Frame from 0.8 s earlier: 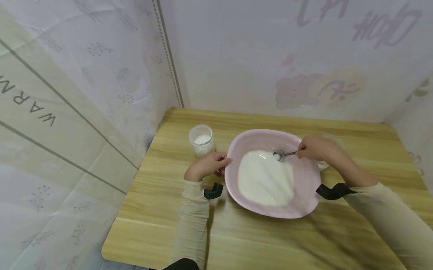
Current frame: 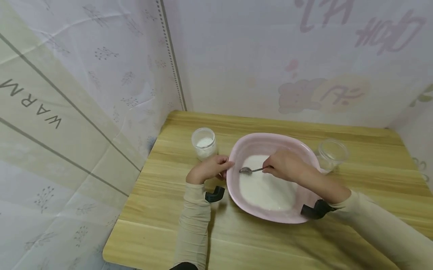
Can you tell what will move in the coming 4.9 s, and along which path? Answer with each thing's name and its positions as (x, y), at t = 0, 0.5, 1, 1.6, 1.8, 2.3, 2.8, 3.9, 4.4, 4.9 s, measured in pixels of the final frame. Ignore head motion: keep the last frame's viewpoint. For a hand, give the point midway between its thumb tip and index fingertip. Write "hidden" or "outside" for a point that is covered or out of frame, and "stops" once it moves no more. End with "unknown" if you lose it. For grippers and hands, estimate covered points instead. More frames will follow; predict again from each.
metal spoon: (256, 170) (274, 197) (301, 187) (257, 183) (256, 167) (286, 156) (300, 188) (284, 179) (288, 181) (300, 178)
left hand: (226, 169) (226, 168) (227, 168) (227, 168) (227, 168) (227, 168) (227, 169) (229, 170) (229, 173) (228, 178)
right hand: (259, 174) (278, 195) (303, 184) (262, 183) (261, 170) (289, 161) (301, 188) (284, 183) (287, 180) (302, 183)

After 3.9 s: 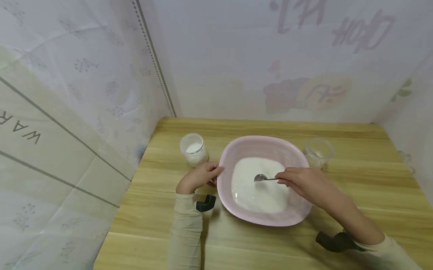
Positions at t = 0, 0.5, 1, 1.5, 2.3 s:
metal spoon: (271, 179) (276, 181) (286, 177) (292, 180) hidden
right hand: (272, 184) (275, 180) (288, 182) (305, 184) unknown

